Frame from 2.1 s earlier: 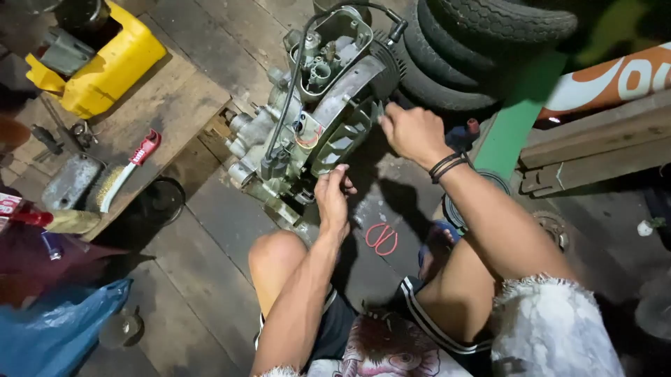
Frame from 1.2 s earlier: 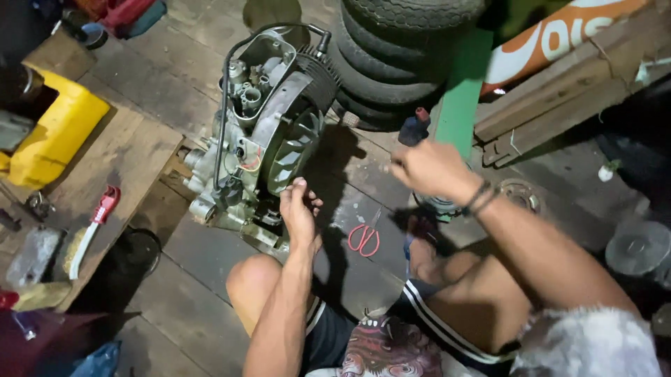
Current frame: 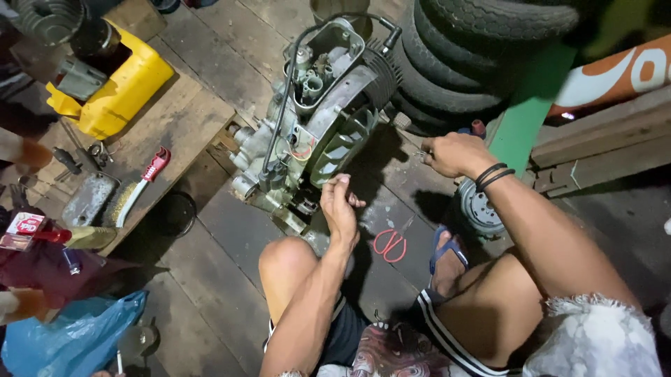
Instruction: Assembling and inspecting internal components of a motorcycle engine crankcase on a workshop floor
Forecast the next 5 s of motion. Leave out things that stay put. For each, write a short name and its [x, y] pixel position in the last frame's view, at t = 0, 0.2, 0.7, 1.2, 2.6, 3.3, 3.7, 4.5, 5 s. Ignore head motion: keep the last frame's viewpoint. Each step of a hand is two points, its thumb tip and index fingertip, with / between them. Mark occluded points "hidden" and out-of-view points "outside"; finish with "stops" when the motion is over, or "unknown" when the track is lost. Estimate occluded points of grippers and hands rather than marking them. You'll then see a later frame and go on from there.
small metal hand tool: [424, 154] [420, 150] [432, 154] [400, 138] [425, 136] [425, 140] [429, 139] [410, 115] [379, 128]
left hand: [344, 177]/[345, 177] [341, 176]/[347, 174] [357, 173]/[354, 169] [355, 180]/[354, 183] [351, 181]/[330, 168] [347, 178]/[328, 167] [370, 195]/[355, 172] [383, 228]/[379, 209] [350, 193]/[351, 162]
right hand: [425, 158]/[430, 154] [425, 155]/[430, 152] [437, 157]/[438, 152] [411, 135]/[411, 135] [433, 134]/[438, 129] [428, 144]/[437, 136] [431, 147]/[437, 141] [422, 121]/[424, 116] [392, 136]/[398, 129]

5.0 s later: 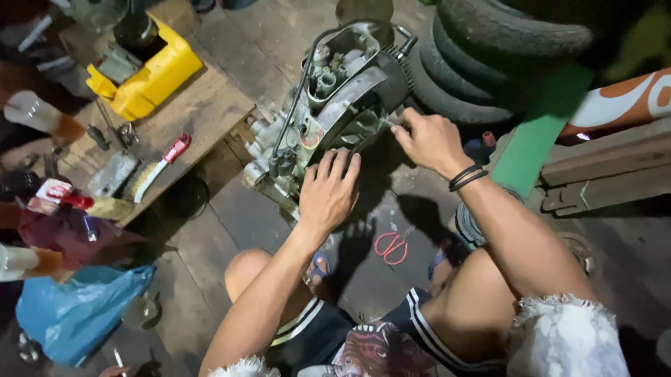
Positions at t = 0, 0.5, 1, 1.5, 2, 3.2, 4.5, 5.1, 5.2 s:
small metal hand tool: [388, 124] [370, 128] [364, 122] [374, 127] [381, 126] [374, 129] [406, 118] [370, 118] [372, 121]
left hand: [355, 184]/[357, 153] [345, 181]/[338, 165] [355, 191]/[342, 159] [357, 193]/[344, 160] [359, 196]/[347, 162] [340, 172]/[336, 169] [335, 164]/[336, 165] [343, 167]/[337, 165] [343, 167]/[337, 164]
right hand: [400, 133]/[406, 126] [385, 130]/[396, 131] [374, 129]/[378, 124] [386, 129]/[395, 132] [396, 129]/[403, 127] [388, 130]/[393, 132] [415, 119]/[422, 115] [382, 127]/[386, 119] [384, 130]/[393, 126]

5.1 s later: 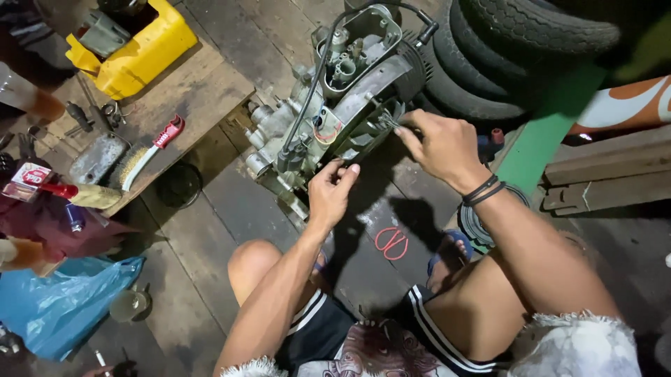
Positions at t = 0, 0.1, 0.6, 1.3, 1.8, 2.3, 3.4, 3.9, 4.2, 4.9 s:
small metal hand tool: [390, 120] [391, 124] [401, 122] [403, 115] [403, 117] [402, 118] [401, 113] [446, 97] [441, 112] [406, 113]
left hand: [357, 170]/[349, 167] [357, 170]/[349, 165] [364, 162]/[357, 141] [365, 169]/[349, 151] [364, 168]/[348, 150] [365, 167]/[351, 148] [363, 170]/[348, 148] [385, 181]/[375, 151] [400, 185]/[398, 163] [357, 202]/[350, 181]
right hand: [403, 131]/[407, 123] [404, 133]/[412, 130] [407, 136]/[413, 132] [407, 128]/[417, 124] [407, 132]/[416, 131] [407, 135]/[413, 131] [407, 123]/[415, 120] [449, 111]/[458, 108] [451, 120]/[458, 127] [414, 122]/[416, 115]

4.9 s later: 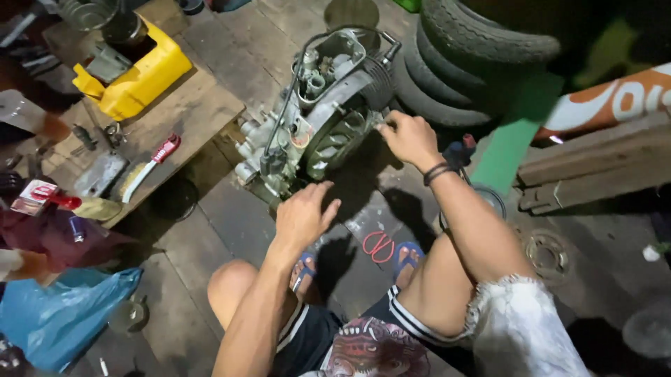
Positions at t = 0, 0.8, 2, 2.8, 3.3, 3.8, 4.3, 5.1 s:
small metal hand tool: [379, 124] [374, 172] [403, 88] [404, 86] [365, 118] [369, 147] [360, 127] [375, 133]
left hand: [336, 203]/[330, 186] [335, 204]/[330, 185] [338, 191]/[315, 180] [327, 174]/[321, 171] stops
right hand: [386, 131]/[389, 125] [380, 171]/[382, 170] [396, 90]/[397, 88] [406, 95]/[405, 96] [372, 124]/[378, 122] [379, 152]/[384, 152] [368, 136]/[375, 140] [381, 142]/[390, 138]

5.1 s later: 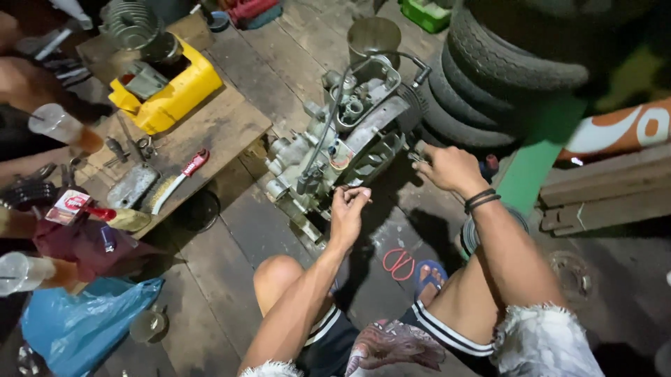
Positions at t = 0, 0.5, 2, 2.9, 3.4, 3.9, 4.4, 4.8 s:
small metal hand tool: [415, 157] [423, 143] [408, 148] [410, 151] [411, 147] [417, 138] [414, 157] [406, 157]
left hand: [367, 193]/[358, 187] [368, 189]/[361, 186] [372, 194]/[363, 181] [379, 200]/[372, 175] [382, 206]/[368, 179] [375, 207]/[362, 179] stops
right hand: [421, 166]/[429, 162] [425, 152]/[431, 145] [406, 161]/[414, 162] [416, 158]/[419, 163] [413, 155]/[421, 158] [425, 147]/[427, 148] [424, 165]/[431, 165] [414, 166]/[422, 168]

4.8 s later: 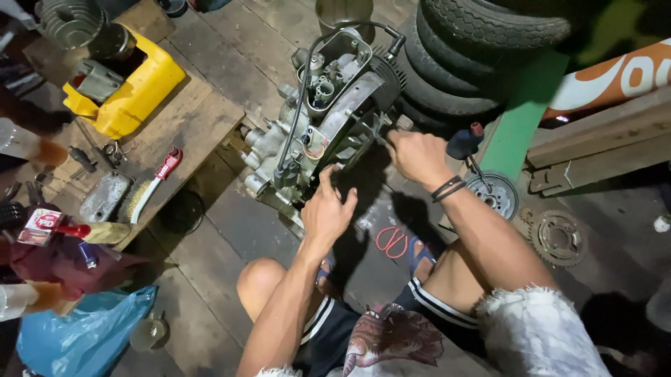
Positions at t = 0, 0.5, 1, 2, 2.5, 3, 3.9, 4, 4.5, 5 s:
small metal hand tool: [382, 138] [388, 145] [387, 124] [381, 141] [378, 133] [381, 129] [376, 134] [375, 136] [375, 141] [378, 144]
left hand: [353, 193]/[334, 173] [352, 193]/[335, 171] [353, 193]/[334, 171] [353, 195]/[333, 174] [353, 197]/[329, 180] [327, 177]/[334, 185] [330, 179]/[335, 186] stops
right hand: [391, 147]/[400, 147] [402, 148]/[406, 151] [398, 134]/[405, 141] [394, 146]/[401, 145] [381, 143]/[383, 140] [382, 147]/[387, 145] [376, 142]/[382, 143] [375, 142]/[383, 145] [384, 142]/[391, 143] [382, 145]/[392, 144]

